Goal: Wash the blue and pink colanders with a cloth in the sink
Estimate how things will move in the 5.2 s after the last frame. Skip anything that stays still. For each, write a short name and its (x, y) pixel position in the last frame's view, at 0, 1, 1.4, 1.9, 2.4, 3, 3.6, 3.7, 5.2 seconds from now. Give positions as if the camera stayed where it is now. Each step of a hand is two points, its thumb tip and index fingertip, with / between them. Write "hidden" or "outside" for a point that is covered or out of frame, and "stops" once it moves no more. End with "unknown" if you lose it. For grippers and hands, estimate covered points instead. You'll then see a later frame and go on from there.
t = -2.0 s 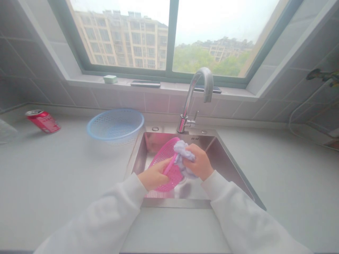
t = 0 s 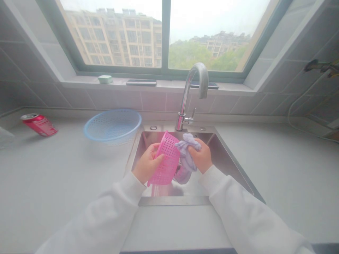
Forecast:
pink plastic colander: (166, 159) (166, 157) (167, 157) (165, 168) (170, 164) (164, 152) (166, 145) (165, 144) hidden
light purple cloth: (186, 155) (187, 156) (186, 155) (184, 155) (190, 151) (192, 158) (195, 163) (194, 165) hidden
left hand: (167, 155)/(162, 145) (163, 149)/(159, 152) (163, 151)/(160, 153) (168, 160)/(168, 147) (169, 175)/(178, 159) (163, 183)/(185, 170) unknown
right hand: (190, 146)/(188, 143) (189, 146)/(187, 143) (189, 147)/(186, 143) (185, 153)/(183, 149) (188, 148)/(186, 145) (196, 137)/(189, 138) (187, 145)/(192, 144) (190, 145)/(194, 145) unknown

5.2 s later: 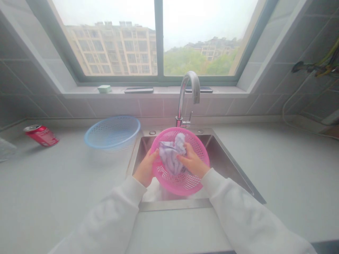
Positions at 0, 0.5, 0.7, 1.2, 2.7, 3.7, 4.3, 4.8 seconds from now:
pink plastic colander: hidden (184, 163) (186, 163) (182, 154) (183, 151) (188, 155) (192, 159) (196, 162)
light purple cloth: hidden (173, 160) (187, 149) (172, 178) (211, 158) (173, 169) (192, 154) (185, 145)

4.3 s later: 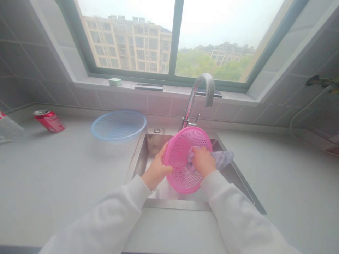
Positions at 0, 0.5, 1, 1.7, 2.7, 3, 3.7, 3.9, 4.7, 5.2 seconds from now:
pink plastic colander: (197, 162) (199, 165) (189, 154) (195, 157) (183, 146) (177, 147) (181, 149) (186, 150) (185, 150) (193, 148)
light purple cloth: (195, 157) (190, 147) (177, 176) (181, 158) (171, 165) (170, 161) (176, 161) (172, 170) (170, 167) (178, 164)
right hand: (196, 157)/(191, 154) (187, 150)/(194, 146) (178, 175)/(169, 170) (181, 152)/(182, 144) (164, 164)/(162, 159) (174, 167)/(168, 162) (181, 166)/(175, 163) (170, 165)/(168, 159) (169, 166)/(164, 162) (176, 153)/(174, 148)

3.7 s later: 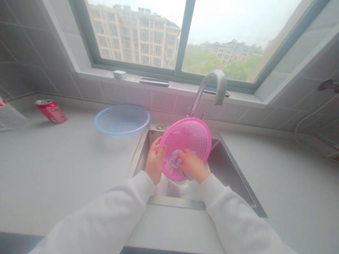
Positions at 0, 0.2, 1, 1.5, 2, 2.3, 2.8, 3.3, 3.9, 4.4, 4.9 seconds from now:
pink plastic colander: (184, 147) (189, 149) (189, 149) (196, 147) (186, 148) (187, 150) (188, 151) (192, 152) (190, 150) (189, 151) (198, 153)
light purple cloth: (177, 159) (174, 168) (172, 165) (180, 162) (175, 175) (177, 174) (180, 172) (177, 177) (176, 178) (186, 171) (181, 173)
left hand: (165, 143)/(162, 136) (171, 145)/(166, 136) (166, 144)/(168, 138) (184, 171)/(170, 137) (174, 151)/(168, 135) (176, 152)/(172, 137) (174, 153)/(171, 137) (177, 156)/(174, 139) (176, 157)/(175, 141) (184, 171)/(177, 143) (185, 169)/(178, 142)
right hand: (182, 165)/(177, 161) (172, 163)/(170, 157) (171, 164)/(166, 159) (179, 152)/(177, 146) (171, 168)/(168, 163) (173, 168)/(171, 163) (179, 167)/(175, 165) (174, 166)/(172, 162) (174, 168)/(169, 164) (183, 154)/(177, 149) unknown

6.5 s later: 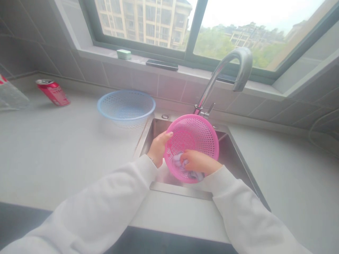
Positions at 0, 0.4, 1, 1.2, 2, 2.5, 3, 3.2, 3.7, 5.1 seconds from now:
pink plastic colander: (191, 147) (200, 150) (194, 149) (192, 146) (188, 143) (190, 141) (186, 142) (188, 143) (192, 143) (198, 145)
light purple cloth: (184, 166) (180, 145) (177, 167) (189, 153) (183, 160) (176, 152) (178, 154) (179, 154) (178, 151) (180, 161)
left hand: (174, 132)/(176, 131) (175, 133)/(178, 136) (186, 147)/(180, 133) (188, 151)/(181, 131) (174, 134)/(167, 125) (170, 130)/(170, 126) (169, 131)/(168, 126) (171, 132)/(169, 127) (176, 135)/(171, 127) (185, 146)/(180, 130)
right hand: (188, 167)/(183, 168) (180, 145)/(182, 142) (175, 153)/(173, 148) (193, 138)/(193, 133) (185, 157)/(180, 156) (180, 157)/(178, 157) (183, 169)/(176, 144) (184, 166)/(174, 145) (176, 156)/(172, 138) (177, 152)/(175, 147)

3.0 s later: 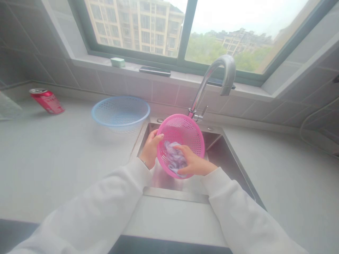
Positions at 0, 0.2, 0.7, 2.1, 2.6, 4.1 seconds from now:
pink plastic colander: (181, 145) (183, 146) (186, 146) (192, 147) (188, 146) (199, 150)
light purple cloth: (174, 157) (175, 157) (173, 154) (176, 164) (174, 163) (184, 161)
left hand: (164, 134)/(163, 130) (165, 135)/(164, 131) (170, 138)/(166, 131) (179, 149)/(174, 134) (174, 147)/(169, 129) (183, 154)/(178, 134)
right hand: (179, 172)/(171, 148) (180, 169)/(169, 148) (172, 159)/(167, 142) (172, 156)/(171, 150) (177, 164)/(171, 161) (179, 150)/(178, 148)

